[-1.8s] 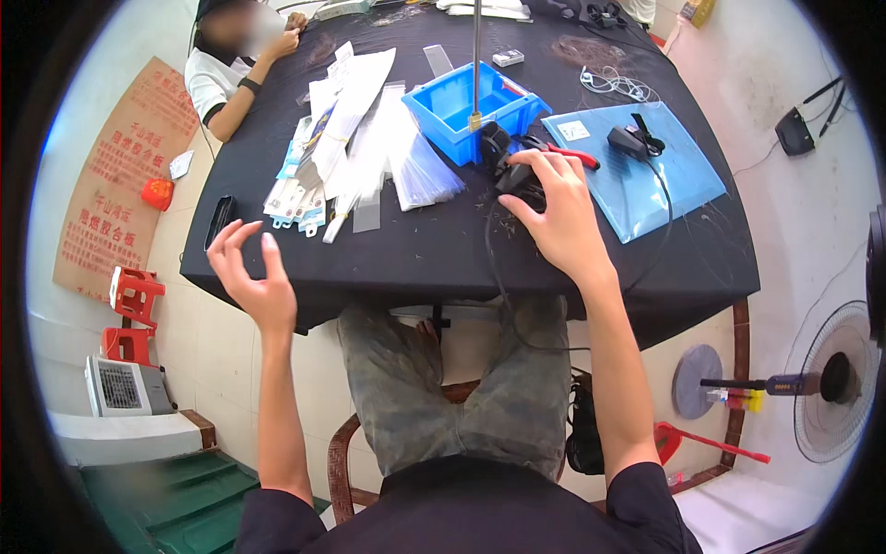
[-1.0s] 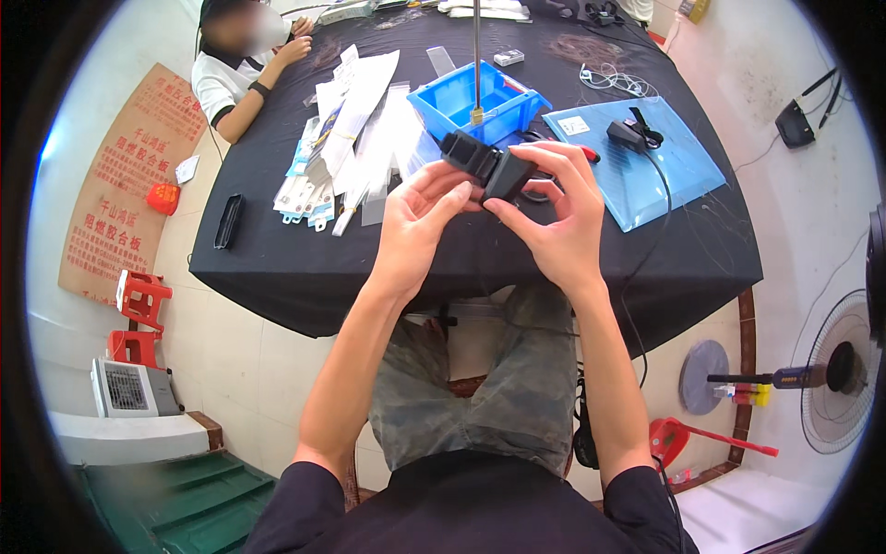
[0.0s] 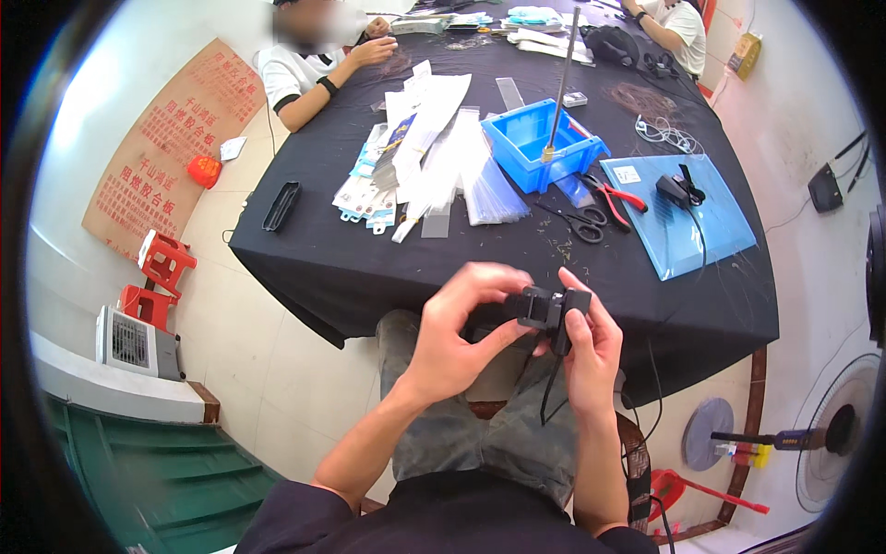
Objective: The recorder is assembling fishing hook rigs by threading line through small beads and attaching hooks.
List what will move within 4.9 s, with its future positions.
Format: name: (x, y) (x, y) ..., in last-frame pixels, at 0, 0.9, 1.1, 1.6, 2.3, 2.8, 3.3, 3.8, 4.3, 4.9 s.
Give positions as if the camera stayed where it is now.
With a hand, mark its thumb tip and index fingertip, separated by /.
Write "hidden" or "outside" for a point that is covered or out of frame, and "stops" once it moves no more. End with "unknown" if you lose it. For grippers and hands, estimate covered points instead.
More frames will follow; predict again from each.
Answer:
black wrist camera with strap: (556, 312) (547, 341) (554, 353) (523, 319) (543, 349) (593, 426) (589, 418) (595, 382) (598, 378) (603, 375)
left hand: (528, 320)/(520, 286) (542, 348)/(571, 307) (558, 359)/(583, 304) (550, 334)/(538, 293) (565, 368)/(555, 328) (582, 424)/(578, 388) (188, 552)/outside (369, 469)/(391, 471) (416, 430)/(442, 427) (405, 445)/(421, 426)
right hand: (571, 307)/(567, 271) (530, 351)/(533, 339) (540, 342)/(576, 284) (622, 340)/(544, 293) (571, 277)/(556, 262) (738, 300)/(698, 306) (651, 320)/(625, 324) (625, 254)/(617, 267) (610, 262)/(608, 272) (603, 264)/(602, 272)

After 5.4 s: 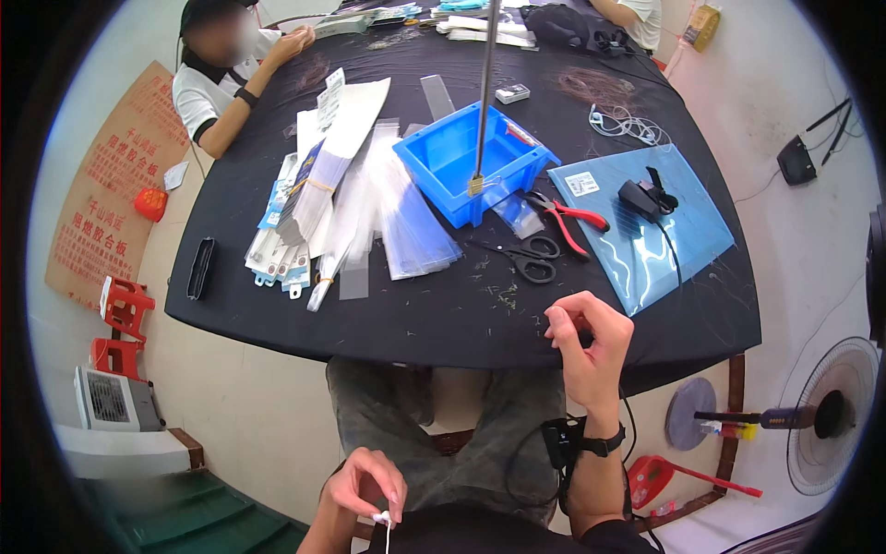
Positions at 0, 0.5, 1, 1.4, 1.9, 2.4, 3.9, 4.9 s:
black wrist camera with strap: (562, 439) (561, 443) (563, 445) (568, 447) (571, 444) (573, 446) (582, 445) hidden
tangled white earphones: (624, 125) (624, 125) (624, 125) (624, 125) (624, 125) (638, 129) (630, 87) (608, 45)
left hand: (375, 518)/(389, 499) (379, 524)/(394, 504) (393, 537)/(413, 520) (405, 479)/(417, 462) (443, 369)/(455, 360) (615, 143)/(628, 116) outside outside
right hand: (553, 309)/(554, 316) (555, 308)/(556, 315) (553, 307)/(554, 316) (553, 309)/(553, 316) (550, 305)/(553, 312) (546, 307)/(550, 314) (543, 305)/(550, 318) (538, 321)/(548, 328)

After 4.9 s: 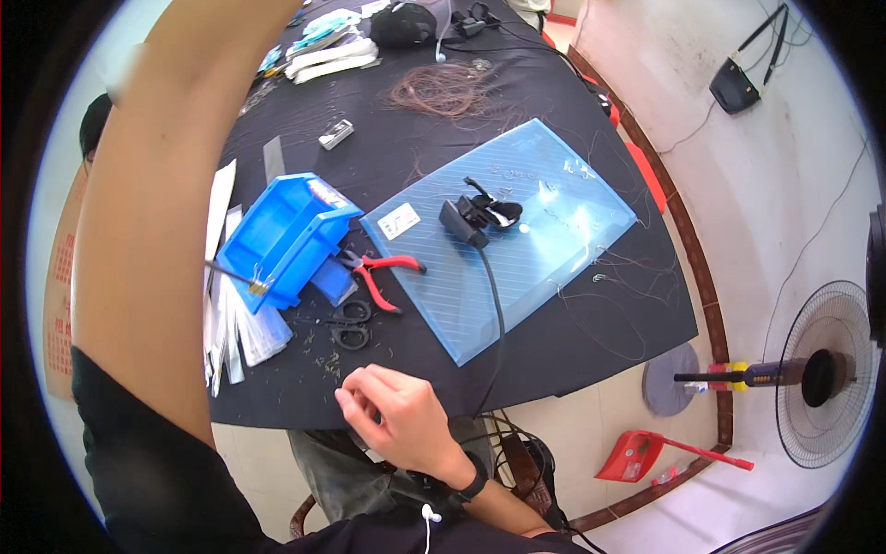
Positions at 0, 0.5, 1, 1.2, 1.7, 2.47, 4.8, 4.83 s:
tangled white earphones: (443, 30) (472, 50) (448, 44) (439, 60) stops
left hand: outside outside outside (456, 1)/(449, 23) (275, 443)/(274, 438) outside unknown
right hand: (343, 394)/(358, 397) (344, 395)/(348, 379) (351, 389)/(364, 390) (357, 379)/(370, 381) (364, 372)/(381, 386) (367, 373)/(380, 384) (358, 376)/(385, 384) (359, 376)/(386, 384)

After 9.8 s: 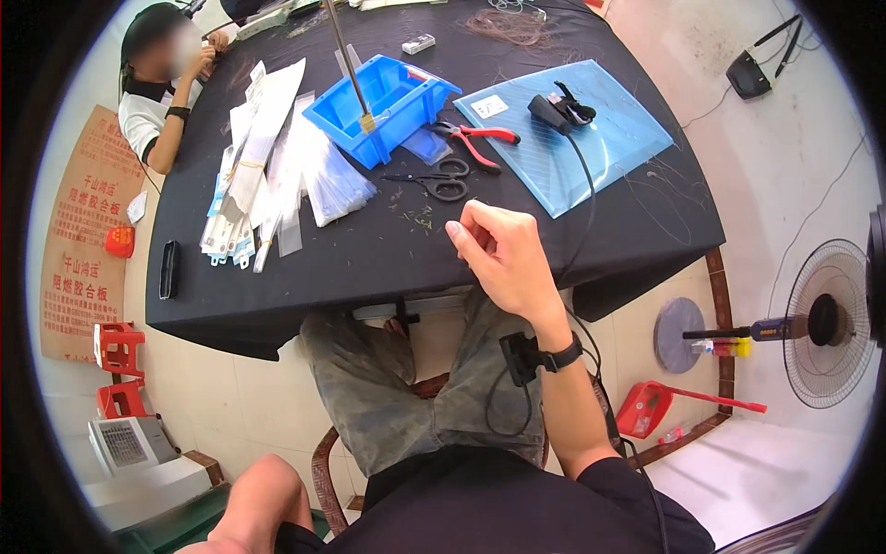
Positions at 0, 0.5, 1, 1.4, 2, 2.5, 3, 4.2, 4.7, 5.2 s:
black wrist camera with strap: (521, 357) (519, 357) (524, 356) (525, 355) (569, 348) (615, 340) (614, 350) (514, 412) (514, 414) (505, 435)
black wrist camera with strap: (558, 112) (558, 112) (558, 112) (558, 112) (558, 112) (570, 116) (569, 148) (400, 296) (396, 308) (393, 303)
left hand: outside (206, 542)/(223, 527) (216, 543)/(237, 527) outside/(252, 541) (489, 232)/(492, 221) (563, 141)/(585, 106) (562, 215)/(587, 116) (359, 317)/(350, 277) (348, 323)/(353, 303) (378, 275)/(338, 182)
right hand: (454, 228)/(477, 240) (454, 227)/(477, 240) (452, 228)/(473, 238) (466, 215)/(481, 235) (628, 152)/(619, 191) (644, 171)/(636, 195) (597, 179)/(592, 136) (391, 298)/(381, 280) (386, 311)/(396, 282) (379, 332)/(397, 289)

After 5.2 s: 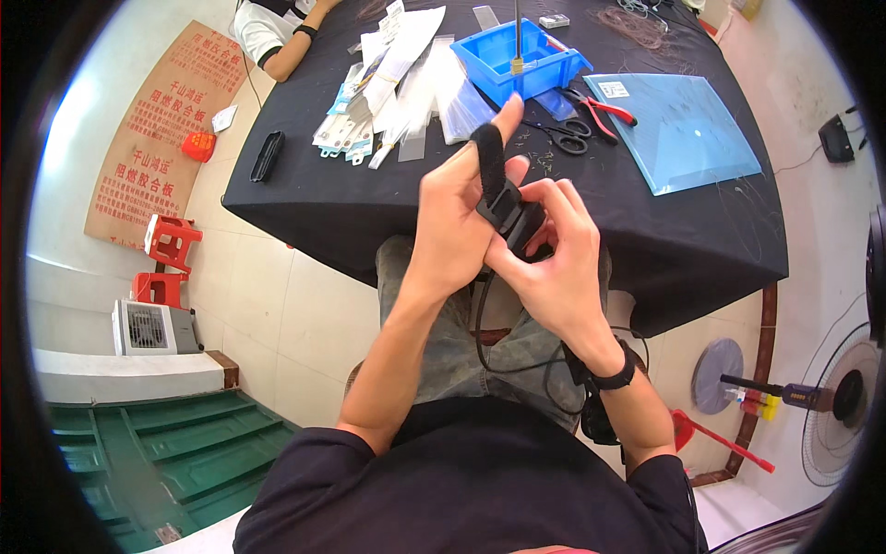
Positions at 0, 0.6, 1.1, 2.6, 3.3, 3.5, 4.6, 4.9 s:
black wrist camera with strap: (512, 215) (483, 242) (442, 287) (448, 414) (450, 438) (451, 441) (431, 361) (425, 350)
left hand: (509, 184)/(499, 94) (516, 149)/(424, 73) (450, 89)/(492, 138) (543, 432)/(532, 428) (530, 434)/(520, 435) (528, 430)/(518, 432) (547, 398)/(527, 402) (537, 398)/(505, 406)
right hand: (494, 235)/(521, 202) (468, 257)/(495, 223) (426, 305)/(436, 264) (450, 414)/(457, 390) (454, 421)/(458, 414) (457, 423)/(463, 416) (455, 368)/(434, 355) (470, 341)/(459, 330)

